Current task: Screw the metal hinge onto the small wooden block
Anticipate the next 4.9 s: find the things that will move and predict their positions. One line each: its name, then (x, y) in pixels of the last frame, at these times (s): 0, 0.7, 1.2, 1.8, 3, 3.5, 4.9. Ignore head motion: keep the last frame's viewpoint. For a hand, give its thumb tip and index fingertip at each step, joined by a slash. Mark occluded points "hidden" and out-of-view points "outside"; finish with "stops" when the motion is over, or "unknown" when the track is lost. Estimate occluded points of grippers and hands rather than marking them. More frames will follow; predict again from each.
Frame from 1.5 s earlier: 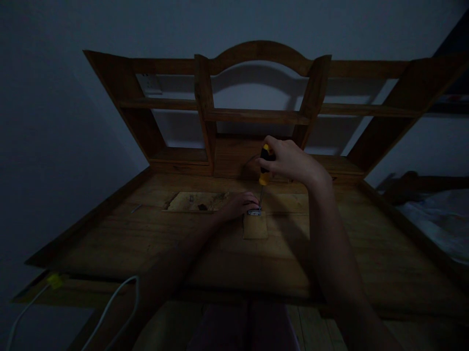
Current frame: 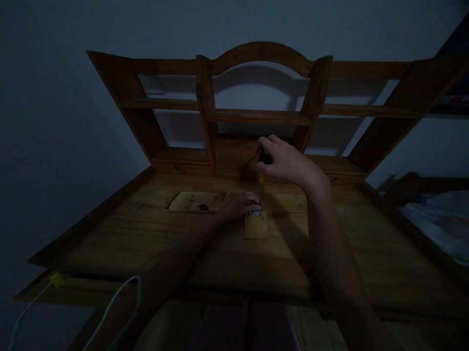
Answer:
right hand: (259, 165)/(258, 155) (259, 158)/(260, 151) (261, 159)/(258, 156) (259, 158)/(260, 154) (260, 157)/(262, 149) (265, 155)/(264, 148) (257, 163)/(257, 154)

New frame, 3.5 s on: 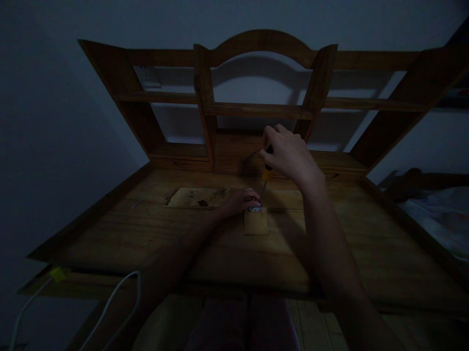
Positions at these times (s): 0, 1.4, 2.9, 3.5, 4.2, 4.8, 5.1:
right hand: (265, 150)/(264, 143) (257, 158)/(257, 149) (261, 155)/(257, 145) (258, 154)/(260, 146) (260, 154)/(258, 146) (258, 154)/(257, 146) (260, 148)/(260, 145)

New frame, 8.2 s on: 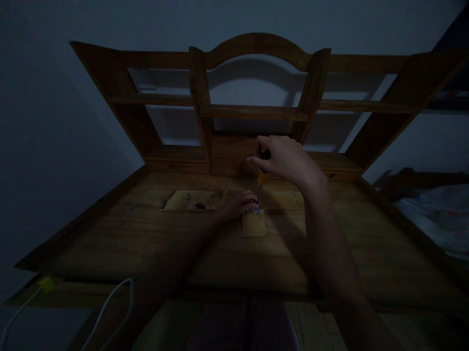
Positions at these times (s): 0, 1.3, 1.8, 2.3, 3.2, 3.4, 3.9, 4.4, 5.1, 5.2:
right hand: (253, 158)/(258, 154) (257, 158)/(258, 150) (259, 160)/(257, 149) (259, 161)/(260, 155) (262, 162)/(260, 154) (260, 164)/(260, 153) (258, 160)/(259, 150) (255, 159)/(257, 149) (260, 160)/(259, 150) (259, 160)/(259, 150)

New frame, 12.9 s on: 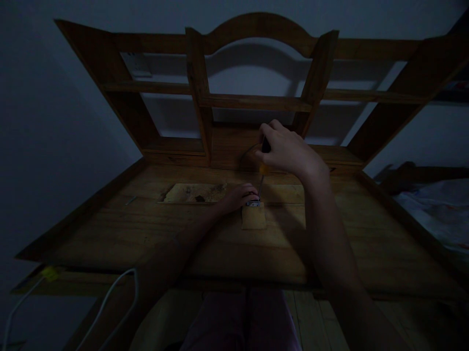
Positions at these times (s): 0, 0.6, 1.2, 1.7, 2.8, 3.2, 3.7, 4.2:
yellow and black screwdriver: (262, 168) (264, 168) (264, 167) (266, 168) (263, 168) (261, 169) (261, 168) (285, 150)
right hand: (260, 152)/(260, 142) (260, 149)/(261, 140) (261, 147)/(261, 136) (261, 144)/(264, 134) (259, 152)/(258, 138) (259, 156)/(258, 143) (260, 153)/(257, 141) (289, 132)/(286, 120)

